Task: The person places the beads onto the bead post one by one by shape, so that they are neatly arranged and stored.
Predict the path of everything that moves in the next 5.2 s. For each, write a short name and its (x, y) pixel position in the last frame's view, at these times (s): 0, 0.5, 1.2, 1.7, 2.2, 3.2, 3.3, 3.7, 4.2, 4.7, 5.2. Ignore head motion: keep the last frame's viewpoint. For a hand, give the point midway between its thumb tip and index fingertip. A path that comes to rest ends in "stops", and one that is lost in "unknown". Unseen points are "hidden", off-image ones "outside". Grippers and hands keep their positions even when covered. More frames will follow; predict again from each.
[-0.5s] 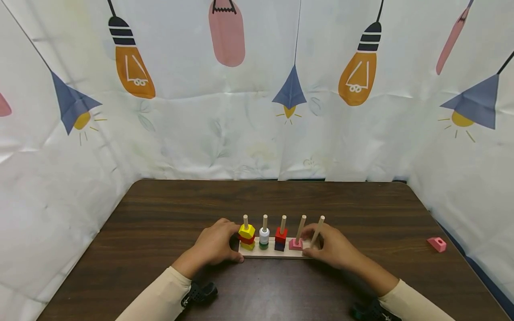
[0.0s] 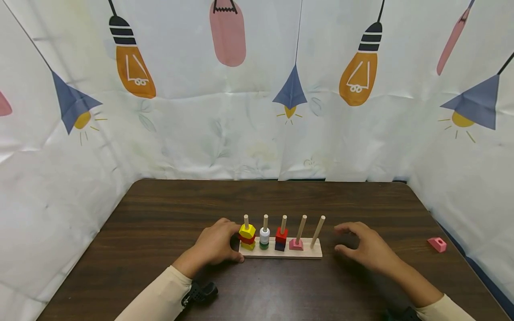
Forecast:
pink trapezoid bead: (437, 244) (437, 244) (437, 244) (437, 243) (435, 243) (406, 238) (402, 237) (374, 238) (350, 242) (338, 234) (339, 218)
right hand: (330, 242) (363, 239) (408, 237) (428, 238) (433, 244) (402, 238) (398, 238) (369, 241) (345, 246) (335, 239) (338, 223)

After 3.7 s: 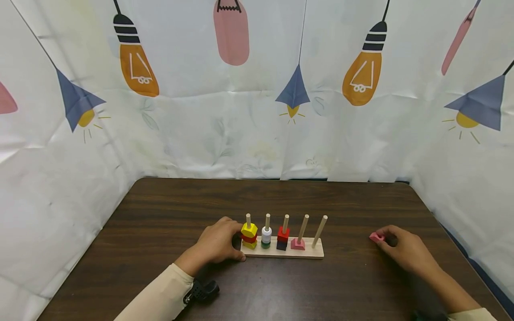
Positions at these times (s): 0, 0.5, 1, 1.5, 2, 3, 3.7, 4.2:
pink trapezoid bead: (377, 238) (352, 242) (340, 234) (342, 218) (333, 212) (312, 214) (304, 224) (299, 238)
right hand: (371, 242) (347, 246) (337, 238) (340, 223) (333, 216) (309, 217) (300, 223) (296, 235)

